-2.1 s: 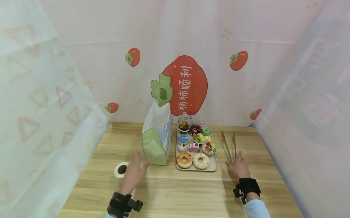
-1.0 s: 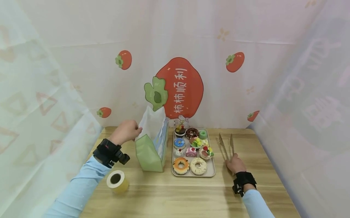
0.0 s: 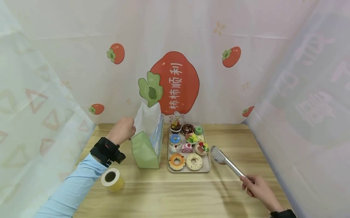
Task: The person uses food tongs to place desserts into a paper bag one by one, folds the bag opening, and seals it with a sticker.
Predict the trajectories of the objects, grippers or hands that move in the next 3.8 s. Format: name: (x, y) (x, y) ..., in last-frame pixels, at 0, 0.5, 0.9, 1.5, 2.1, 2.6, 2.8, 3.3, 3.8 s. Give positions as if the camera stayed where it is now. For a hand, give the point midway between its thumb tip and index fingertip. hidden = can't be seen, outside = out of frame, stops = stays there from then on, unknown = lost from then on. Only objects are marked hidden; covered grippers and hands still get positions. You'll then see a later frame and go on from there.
metal food tongs: (229, 163) (216, 169) (210, 167) (210, 169) (211, 170) (194, 135) (184, 122) (161, 122) (153, 121)
white frosted donut: (194, 162) (194, 162) (194, 162) (193, 162) (191, 162) (169, 125) (159, 115) (145, 128) (142, 133)
right hand: (238, 180) (226, 185) (219, 182) (217, 182) (222, 186) (206, 151) (195, 137) (171, 130) (162, 123)

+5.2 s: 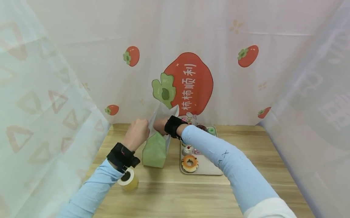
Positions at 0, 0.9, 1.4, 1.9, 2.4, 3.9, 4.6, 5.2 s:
metal food tongs: hidden (186, 118) (231, 150) (235, 160) (231, 159) (220, 131) (182, 122) (168, 125)
fruit tart with red berries: hidden (216, 152) (216, 152) (216, 152) (216, 151) (198, 120) (162, 122) (157, 130)
right hand: (161, 132) (197, 122) (241, 162) (245, 169) (239, 168) (233, 147) (188, 125) (173, 127)

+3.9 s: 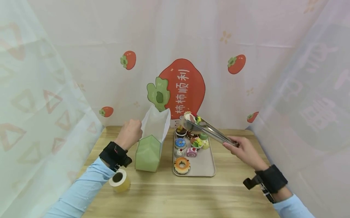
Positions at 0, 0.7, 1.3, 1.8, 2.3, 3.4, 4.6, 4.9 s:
metal food tongs: (211, 131) (175, 122) (162, 125) (156, 130) (157, 134) (166, 125) (204, 162) (199, 164)
fruit tart with red berries: (190, 121) (156, 122) (151, 130) (151, 134) hidden hidden hidden hidden
right hand: (222, 146) (180, 125) (166, 128) (159, 129) (158, 132) (172, 128) (215, 173) (209, 173)

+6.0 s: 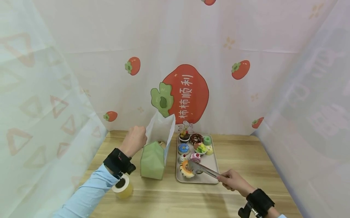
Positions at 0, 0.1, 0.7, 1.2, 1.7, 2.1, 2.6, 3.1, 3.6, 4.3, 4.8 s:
metal food tongs: (205, 170) (207, 169) (214, 145) (194, 127) (181, 127) (170, 132) (165, 131) (162, 130) (160, 130) (163, 126) (182, 124)
orange donut with chocolate stripes: (187, 169) (188, 167) (192, 138) (170, 123) (161, 133) (158, 139) (161, 141) stops
right hand: (216, 182) (217, 180) (226, 160) (207, 141) (189, 135) (177, 136) (172, 133) (167, 128) (163, 129) (167, 129) (187, 126)

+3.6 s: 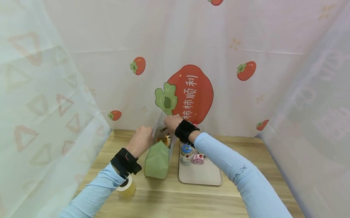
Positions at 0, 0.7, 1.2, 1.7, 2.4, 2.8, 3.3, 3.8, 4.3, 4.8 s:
metal food tongs: (164, 130) (167, 126) (187, 124) (220, 136) (222, 163) (217, 168) (215, 168) (216, 170) (222, 162) (211, 135)
pink swiss roll cake: (198, 159) (198, 159) (198, 159) (198, 159) (198, 159) (198, 159) (199, 159) (201, 162) (202, 149) (186, 122)
right hand: (167, 130) (171, 129) (192, 127) (230, 149) (230, 176) (224, 179) (220, 178) (223, 181) (229, 175) (221, 150)

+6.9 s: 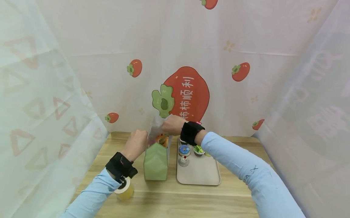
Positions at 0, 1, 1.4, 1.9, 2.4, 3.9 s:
metal food tongs: (159, 135) (202, 127) (212, 149) (203, 165) (199, 165) (203, 136)
small white cake with cherry: (184, 161) (184, 161) (184, 161) (184, 161) (185, 160) (181, 126)
right hand: (167, 131) (213, 140) (222, 160) (212, 173) (207, 174) (213, 150)

